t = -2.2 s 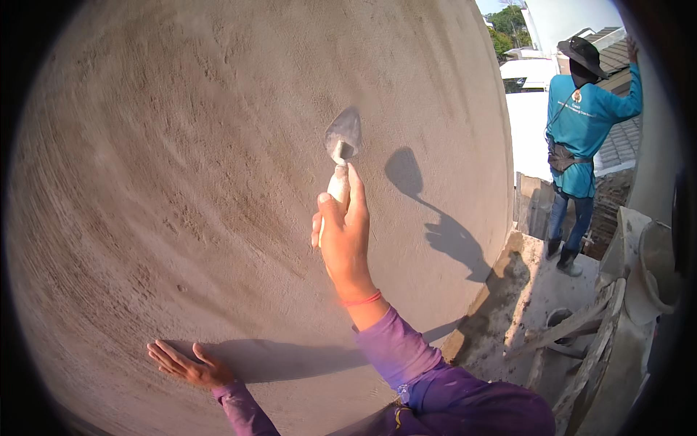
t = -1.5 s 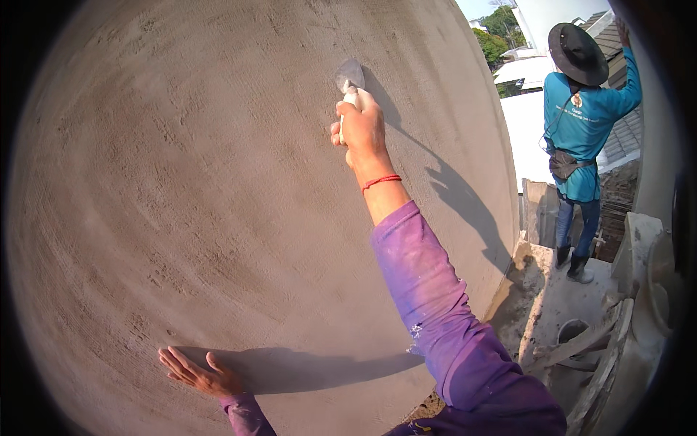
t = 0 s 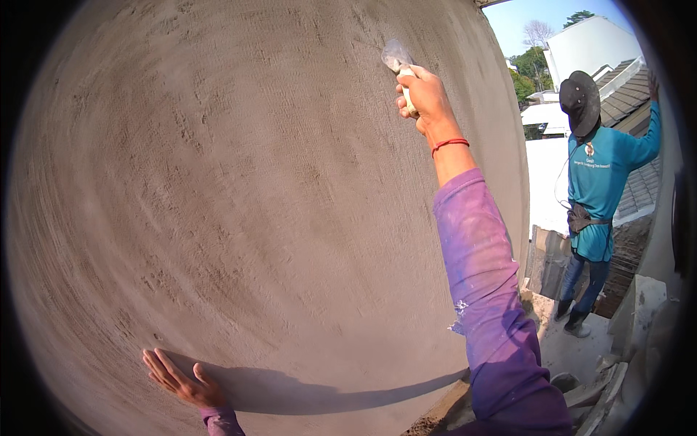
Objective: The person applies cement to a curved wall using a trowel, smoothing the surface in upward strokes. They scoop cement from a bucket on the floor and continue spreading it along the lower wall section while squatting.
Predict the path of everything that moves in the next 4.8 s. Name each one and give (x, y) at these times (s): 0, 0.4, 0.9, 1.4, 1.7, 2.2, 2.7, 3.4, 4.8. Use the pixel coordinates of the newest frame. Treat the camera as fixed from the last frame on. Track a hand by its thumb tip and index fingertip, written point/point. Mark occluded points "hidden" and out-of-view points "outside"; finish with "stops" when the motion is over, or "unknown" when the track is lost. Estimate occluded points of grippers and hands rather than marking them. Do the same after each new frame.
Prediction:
pointed steel trowel with pale handle: (403, 70) (375, 67) (372, 77) (340, 54) (328, 42) (297, 29) (247, 122) (464, 141) (440, 75)
right hand: (394, 78)/(396, 66) (380, 84)/(378, 68) (374, 101)/(376, 82) (343, 74)/(344, 58) (335, 58)/(338, 44) (298, 45)/(306, 29) (261, 185)/(278, 148) (467, 159)/(472, 147) (447, 94)/(448, 78)

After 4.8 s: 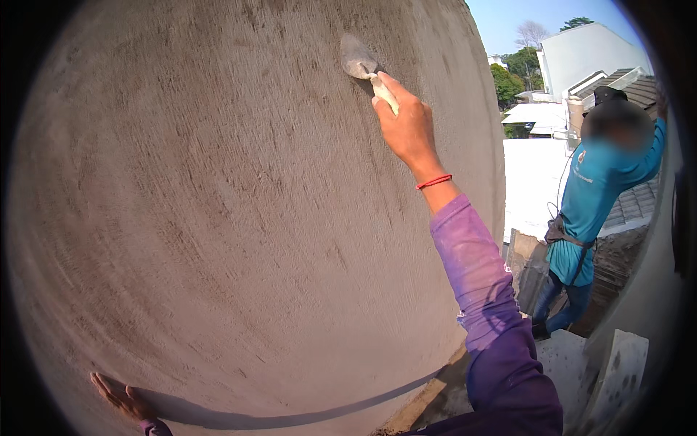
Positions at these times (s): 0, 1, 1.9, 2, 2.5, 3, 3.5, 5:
pointed steel trowel with pale handle: (370, 74) (379, 45) (338, 24) (331, 26) outside (305, 19) (277, 40) (259, 0)
right hand: (378, 98)/(383, 77) (386, 63)/(389, 45) (341, 44)/(341, 22) (338, 47)/(338, 25) (325, 15)/outside (320, 37)/(323, 15) (281, 68)/(293, 41) (264, 18)/outside

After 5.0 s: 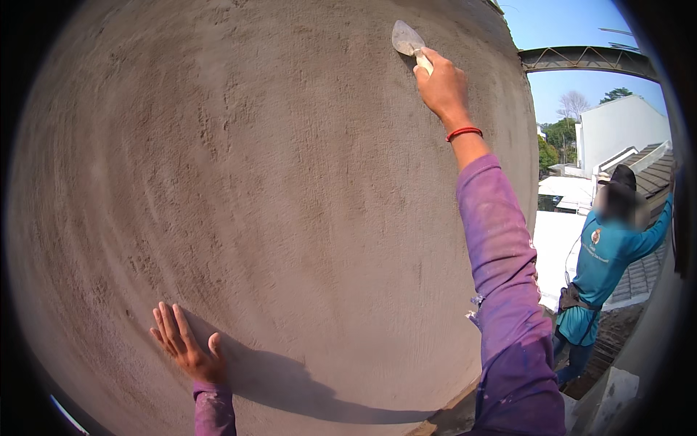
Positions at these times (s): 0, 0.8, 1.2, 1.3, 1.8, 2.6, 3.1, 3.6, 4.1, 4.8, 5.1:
pointed steel trowel with pale handle: (416, 50) (377, 42) (286, 77) (304, 81) (415, 35) outside outside outside outside outside (110, 25)
right hand: (418, 67)/(420, 49) (385, 61)/(385, 41) (322, 109)/(312, 79) (340, 109)/(333, 78) (412, 45)/(421, 34) outside outside outside outside outside (115, 24)/(124, 11)

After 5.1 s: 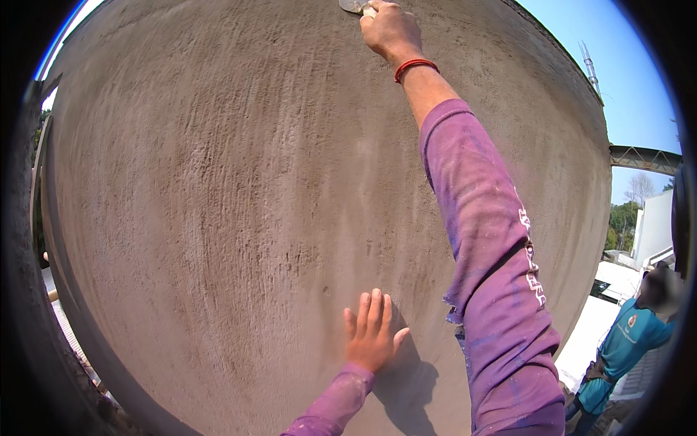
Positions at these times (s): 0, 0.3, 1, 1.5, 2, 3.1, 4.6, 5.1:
pointed steel trowel with pale handle: (363, 9) (409, 17) (483, 76) (583, 158) (573, 131) (579, 268) (576, 213) (583, 209)
left hand: (407, 329)/(390, 297) (399, 328)/(383, 297) (389, 327)/(361, 296) (381, 327)/(346, 296) (377, 319)/(342, 296) (378, 315)/(352, 295) (391, 316)/(365, 294) (374, 318)/(353, 298)
right hand: (376, 15)/(378, 6) (415, 30)/(418, 17) (492, 94)/(492, 77) (582, 160)/(581, 155) (573, 139)/(574, 132) (576, 274)/(578, 270) (577, 229)/(581, 219) (582, 220)/(586, 211)

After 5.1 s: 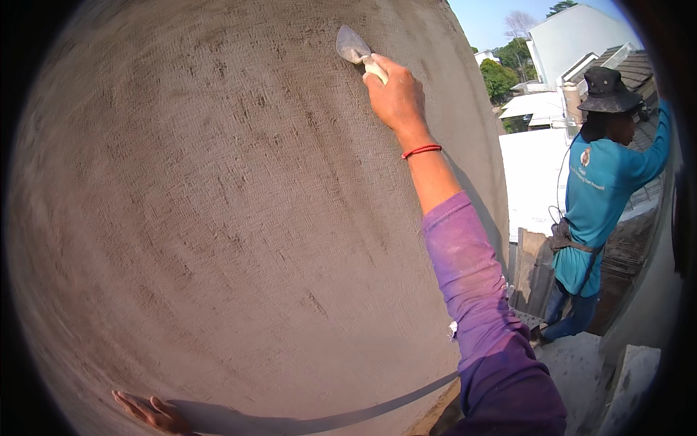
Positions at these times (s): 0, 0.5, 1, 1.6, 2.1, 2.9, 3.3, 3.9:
pointed steel trowel with pale handle: (363, 58) (394, 60) (385, 32) (392, 16) (384, 9) (364, 35) (356, 44) (262, 42)
right hand: (371, 75)/(376, 57) (391, 69)/(396, 55) (385, 45)/(391, 32) (399, 27)/(403, 17) (388, 22)/(390, 10) (364, 55)/(366, 36) (359, 59)/(363, 40) (282, 61)/(282, 36)

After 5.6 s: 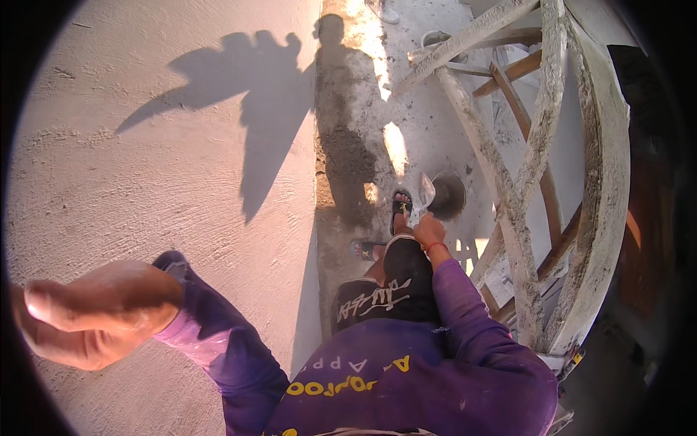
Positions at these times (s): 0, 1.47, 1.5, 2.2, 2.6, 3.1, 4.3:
pointed steel trowel with pale handle: (424, 204) (397, 181) (394, 180) (474, 187) (464, 173) (452, 156) (382, 127)
cement-coated bucket with wire handle: (444, 196) (341, 140) (337, 140) (323, 156) (333, 157) (316, 159) (326, 193)
right hand: (416, 221)/(427, 216) (409, 189)/(414, 185) (405, 189)/(409, 184) (469, 189)/(476, 189) (458, 180)/(464, 178) (447, 161)/(452, 158) (392, 130)/(392, 125)

